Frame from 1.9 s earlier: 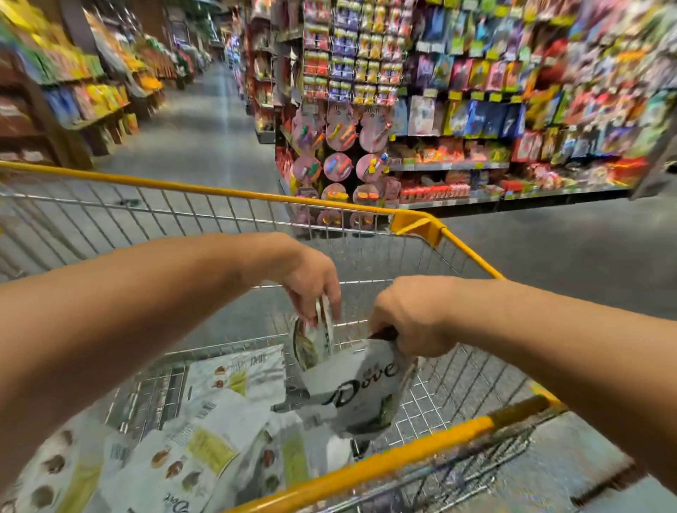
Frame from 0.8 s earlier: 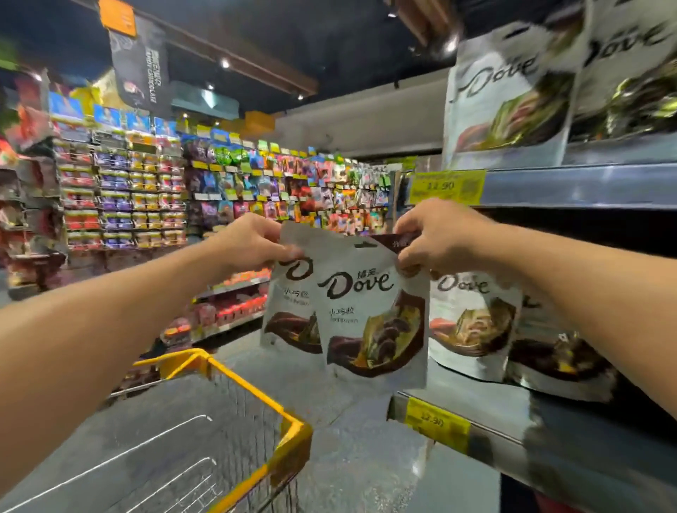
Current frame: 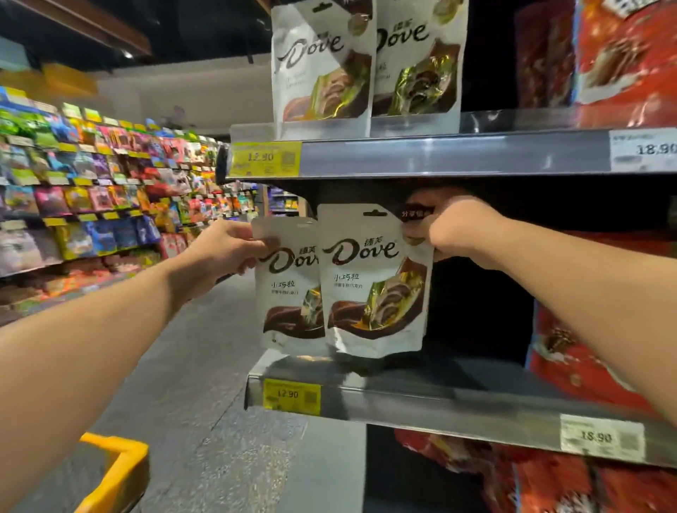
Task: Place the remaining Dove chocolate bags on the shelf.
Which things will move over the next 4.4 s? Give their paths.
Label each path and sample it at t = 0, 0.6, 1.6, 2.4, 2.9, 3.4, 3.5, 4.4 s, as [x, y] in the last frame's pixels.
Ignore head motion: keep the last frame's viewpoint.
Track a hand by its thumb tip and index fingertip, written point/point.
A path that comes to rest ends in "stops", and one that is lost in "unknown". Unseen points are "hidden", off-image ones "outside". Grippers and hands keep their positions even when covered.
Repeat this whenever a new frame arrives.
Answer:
white Dove chocolate bag: [376, 280] [389, 295] [383, 298] [370, 312] [313, 326] stops
left hand: [277, 246]/[275, 248] [283, 243]/[284, 248] [275, 244]/[285, 249] [203, 247]/[206, 254] outside outside outside unknown
right hand: [399, 230]/[397, 213] [409, 251]/[408, 239] [406, 250]/[402, 237] [342, 245]/[333, 219] [8, 430]/outside outside outside outside

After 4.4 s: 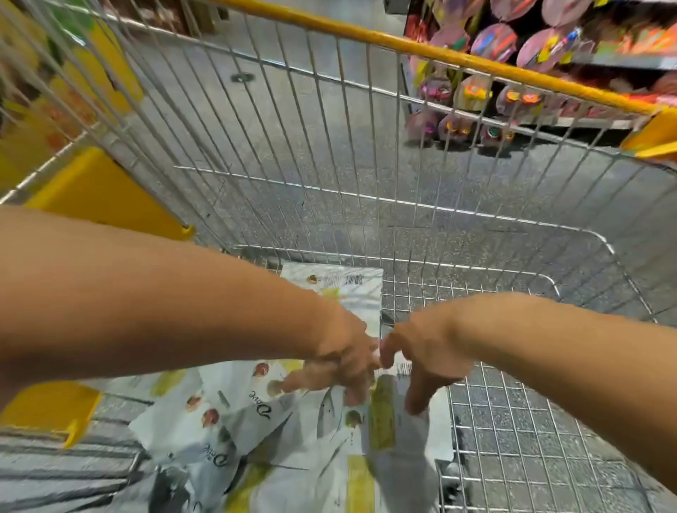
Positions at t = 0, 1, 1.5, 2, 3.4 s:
white Dove chocolate bag: hidden [339, 385] [394, 365] [357, 388] hidden
white Dove chocolate bag: [402, 423] [402, 423] [492, 387] [511, 409] hidden
right hand: [401, 414]/[390, 366] [403, 373]/[424, 350] [440, 345]/[449, 323] [477, 359]/[473, 349] unknown

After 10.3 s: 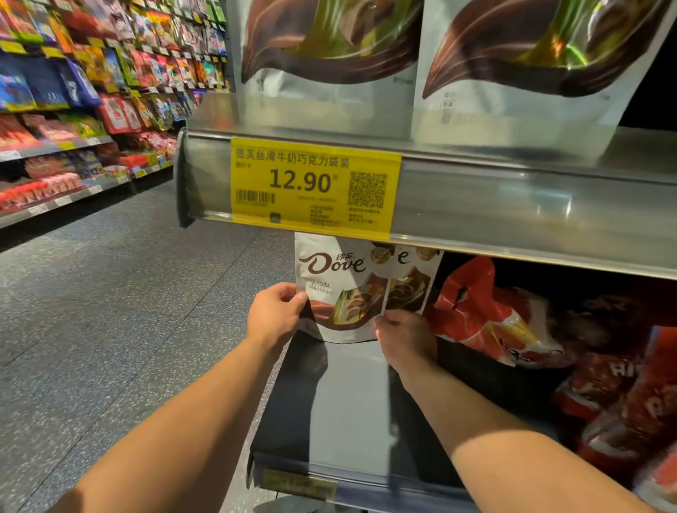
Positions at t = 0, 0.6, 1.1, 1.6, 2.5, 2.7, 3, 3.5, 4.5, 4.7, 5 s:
left hand: [304, 292]/[308, 292] [212, 261]/[202, 261] outside unknown
right hand: [377, 317]/[372, 321] [175, 309]/[190, 304] unknown

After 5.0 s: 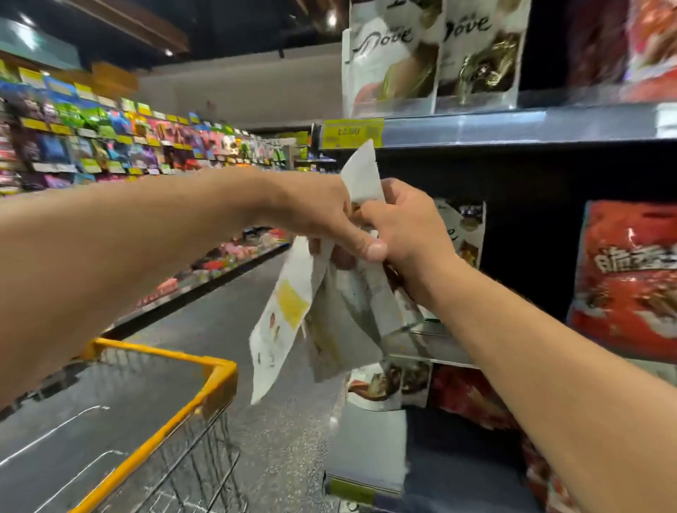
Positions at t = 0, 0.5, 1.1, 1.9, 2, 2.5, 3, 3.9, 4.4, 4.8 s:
white Dove chocolate bag: [372, 243] [483, 458] [460, 502] [416, 391] [416, 390] [415, 390] [393, 413] stops
white Dove chocolate bag: [341, 323] [429, 499] outside [375, 498] [377, 498] [375, 496] [386, 473] [386, 444] [372, 392] [365, 387]
white Dove chocolate bag: [284, 317] outside outside [370, 476] [371, 475] [363, 480] [363, 496] [312, 507] [330, 489] [330, 459]
left hand: [389, 246]/[353, 257] [430, 405]/[416, 405] [441, 503]/[422, 500] [354, 463]/[357, 464] [354, 462]/[360, 459] [353, 461]/[361, 455] [351, 437]/[355, 432] [316, 433]/[320, 423] [329, 436]/[337, 419] [329, 420]/[334, 414]
right hand: [358, 217]/[351, 207] [446, 345]/[433, 362] [463, 478]/[453, 469] [422, 387]/[425, 379] [423, 388]/[425, 379] [424, 391]/[429, 381] [391, 460]/[384, 459] [421, 429]/[418, 421] [386, 361]/[382, 352] [370, 355]/[368, 358]

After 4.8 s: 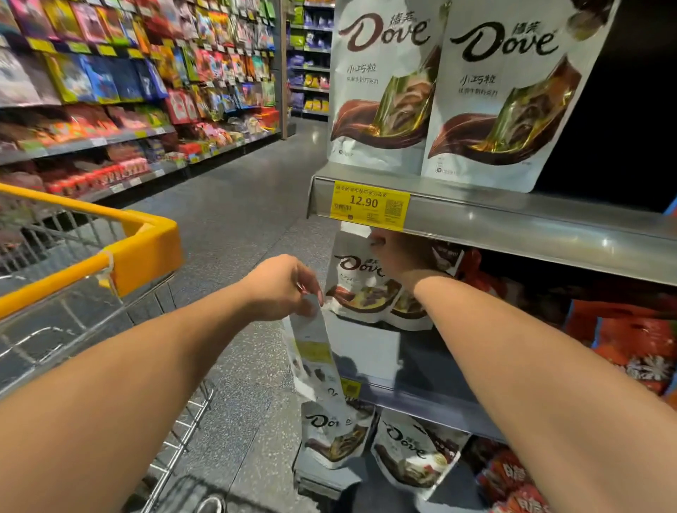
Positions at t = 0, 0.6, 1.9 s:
white Dove chocolate bag: [315, 360] [332, 342] [389, 331]
left hand: [314, 311]/[321, 304] [314, 291]/[317, 288] [361, 355]/[377, 346]
right hand: [371, 241]/[368, 245] [373, 246]/[369, 232] [418, 332]/[422, 320]

